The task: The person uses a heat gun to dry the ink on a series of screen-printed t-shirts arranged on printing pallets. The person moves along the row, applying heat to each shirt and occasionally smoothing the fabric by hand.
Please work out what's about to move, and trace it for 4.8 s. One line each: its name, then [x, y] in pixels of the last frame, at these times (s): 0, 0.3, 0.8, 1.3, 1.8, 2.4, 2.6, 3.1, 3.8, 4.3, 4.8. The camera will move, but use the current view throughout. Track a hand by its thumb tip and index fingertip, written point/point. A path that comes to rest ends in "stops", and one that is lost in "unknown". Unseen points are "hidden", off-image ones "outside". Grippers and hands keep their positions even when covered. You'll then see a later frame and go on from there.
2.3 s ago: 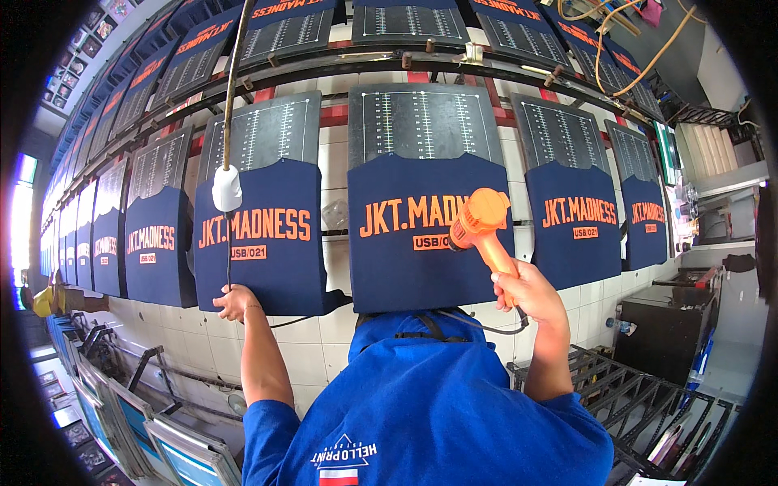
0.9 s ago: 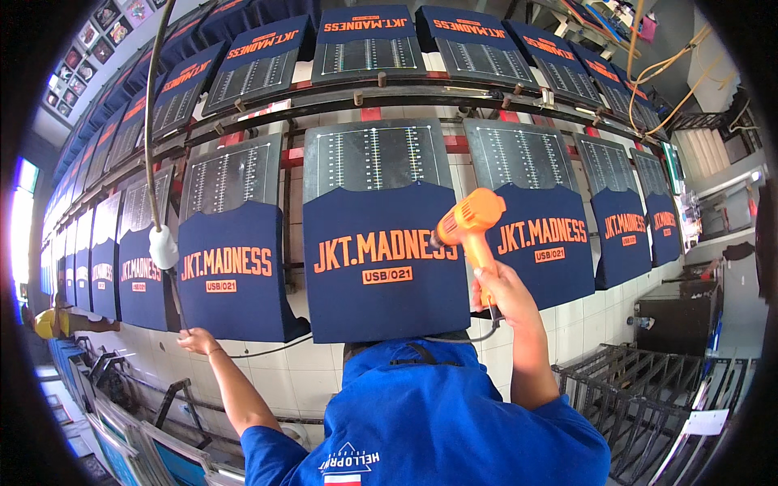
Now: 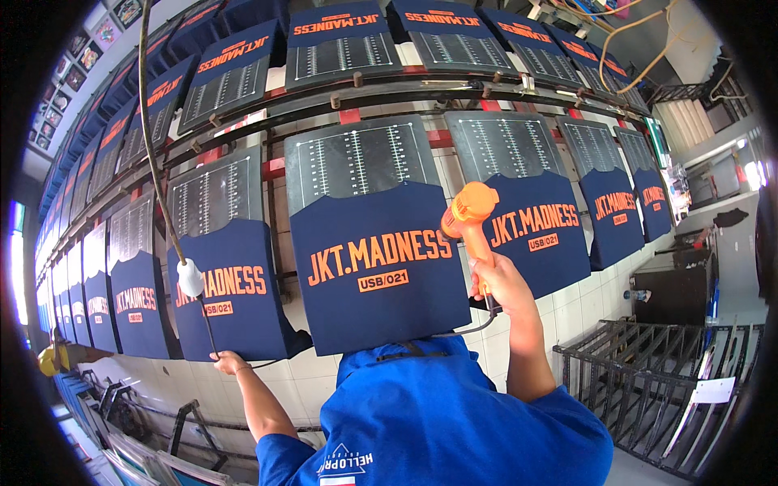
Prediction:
orange heat gun: [469, 216] [464, 217] [467, 220] [472, 232] [466, 242] [452, 221] [441, 218] [435, 226] [442, 246] [425, 239] [412, 219]
power cord with white socket: [190, 278] [192, 282] [196, 272] [199, 275] [201, 274] [205, 273] [203, 274] [205, 273] [197, 261] [198, 260] [205, 261]
right hand: [473, 261]/[472, 268] [466, 260]/[465, 266] [465, 263]/[464, 269] [470, 277]/[469, 281] [467, 290]/[466, 294] [453, 267]/[454, 272] [445, 262]/[445, 266] [440, 275]/[442, 278] [455, 296]/[456, 299] [440, 290]/[441, 291] [423, 266]/[424, 267]

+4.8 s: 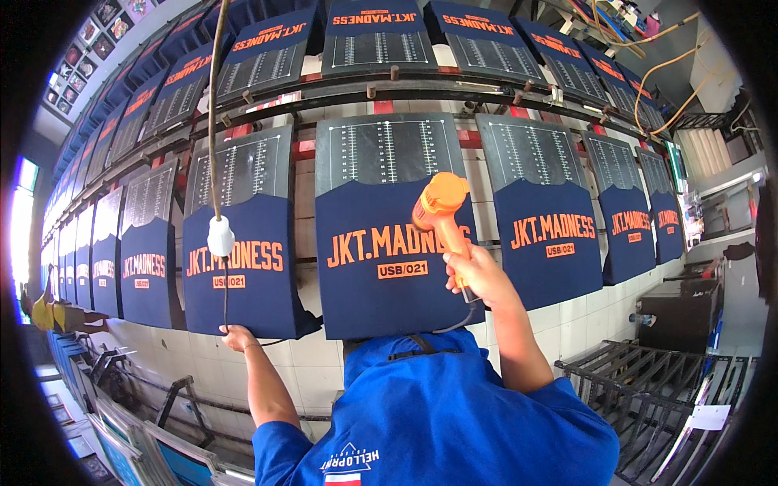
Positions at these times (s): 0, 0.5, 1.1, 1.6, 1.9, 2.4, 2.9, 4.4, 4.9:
orange heat gun: [440, 209] [428, 208] [427, 224] [414, 238] [407, 219] [395, 215] [388, 221] [348, 215] [338, 223]
power cord with white socket: [220, 237] [217, 257] [219, 254] [209, 236] [219, 233] [219, 238] [217, 237] [229, 230] [230, 229]
left hand: [218, 326]/[229, 335] [208, 324]/[207, 337] stops
right hand: [447, 256]/[447, 258] [427, 253]/[428, 259] [425, 275]/[428, 279] [418, 290]/[420, 294] [412, 270]/[415, 273] [402, 266]/[406, 270] [399, 270]/[403, 274] [360, 266]/[365, 267] [352, 274]/[359, 276]

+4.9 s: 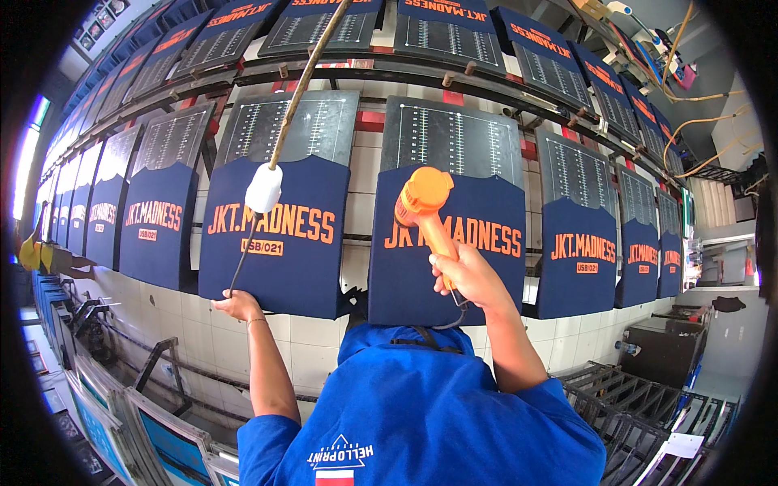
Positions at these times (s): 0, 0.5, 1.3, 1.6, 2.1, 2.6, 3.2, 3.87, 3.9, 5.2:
orange heat gun: [424, 204] [421, 229] [416, 200] [410, 230] [470, 244] [471, 249] [499, 252] [515, 257] [515, 257] [319, 206]
power cord with white socket: [264, 188] [263, 189] [263, 188] [262, 188] [264, 186] [265, 187] [266, 188] [251, 193] [244, 197] [90, 203]
left hand: [223, 292]/[213, 301] [223, 293]/[213, 302] [222, 292]/[214, 300] [222, 292]/[213, 300] [222, 292]/[212, 300] [222, 291]/[213, 300] [222, 292]/[212, 301] [207, 286]/[197, 296] [200, 285]/[191, 294] [121, 268]/[120, 270]
right hand: [433, 260]/[434, 262] [434, 285]/[436, 287] [422, 254]/[425, 257] [428, 286]/[431, 287] [476, 300]/[474, 301] [475, 304]/[474, 303] [499, 300]/[497, 303] [504, 306]/[501, 307] [501, 305]/[499, 306] [300, 253]/[308, 260]

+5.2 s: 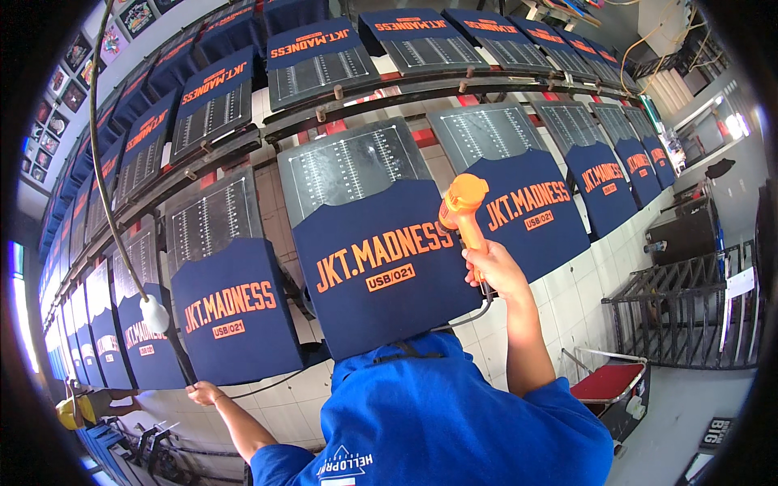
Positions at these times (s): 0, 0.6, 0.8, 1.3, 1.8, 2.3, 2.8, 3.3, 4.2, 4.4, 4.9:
orange heat gun: [463, 208] [467, 225] [456, 228] [443, 207] [428, 210] [442, 233] [414, 219] [400, 214] [404, 236] [398, 245] [385, 234]
power cord with white socket: [154, 315] [139, 304] [150, 288] [144, 292] [165, 281] [163, 247] stops
left hand: [191, 384]/[189, 387] [167, 372]/[166, 369] [171, 365]/[174, 362] [174, 364]/[184, 372] [189, 360]/[189, 366] [209, 385]/[206, 389] [215, 363]/[205, 374] [221, 362]/[212, 370] [229, 363]/[218, 370] unknown
right hand: [465, 251]/[468, 256] [470, 274]/[471, 277] [462, 275]/[464, 279] [445, 253]/[447, 256] [436, 256]/[439, 258] [449, 284]/[451, 283] [426, 265]/[429, 269] [414, 259]/[415, 263] [414, 284]/[418, 286] [411, 292]/[415, 294] [399, 284]/[403, 283]

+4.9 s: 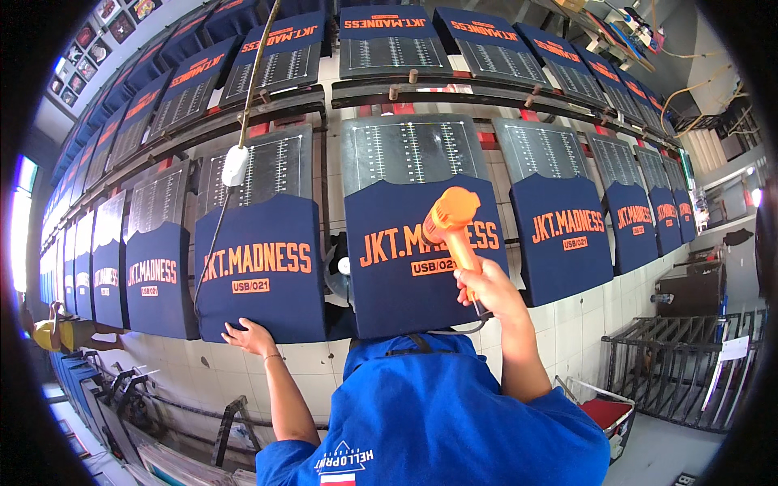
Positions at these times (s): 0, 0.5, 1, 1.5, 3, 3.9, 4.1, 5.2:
orange heat gun: [451, 221] [437, 209] [436, 220] [422, 206] [391, 215] [398, 241] [378, 246] [371, 236]
right hand: [456, 272]/[456, 272] [445, 258]/[446, 260] [446, 273]/[448, 273] [433, 260]/[435, 261] [406, 268]/[411, 267] [414, 296]/[419, 292] [401, 299]/[408, 296] [392, 288]/[398, 286]

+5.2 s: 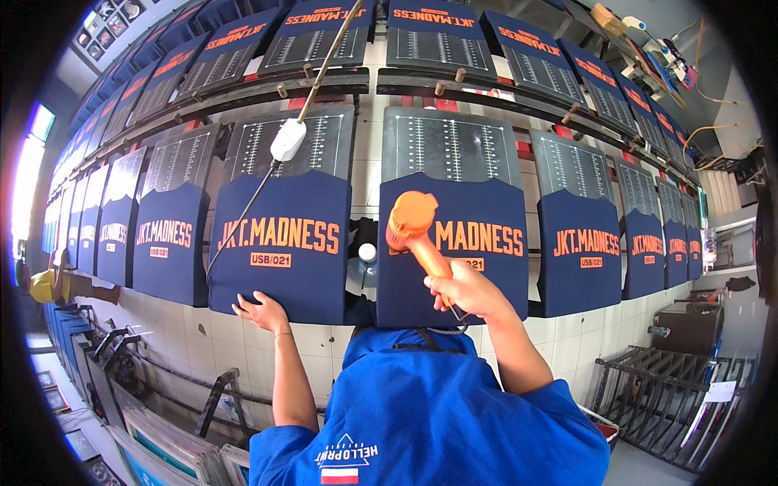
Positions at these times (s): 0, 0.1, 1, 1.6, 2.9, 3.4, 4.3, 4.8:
orange heat gun: [412, 226] [404, 233] [470, 246] [474, 254] [515, 259] [516, 262] [371, 243] [304, 222]
power cord with white socket: [288, 140] [288, 140] [288, 140] [288, 140] [288, 140] [288, 140] [231, 170] [75, 227]
right hand: [426, 280]/[430, 279] [422, 287]/[427, 287] [469, 301]/[470, 303] [473, 308]/[474, 307] [504, 305]/[504, 308] [505, 307]/[504, 308] [371, 305]/[370, 294] [293, 273]/[302, 271]

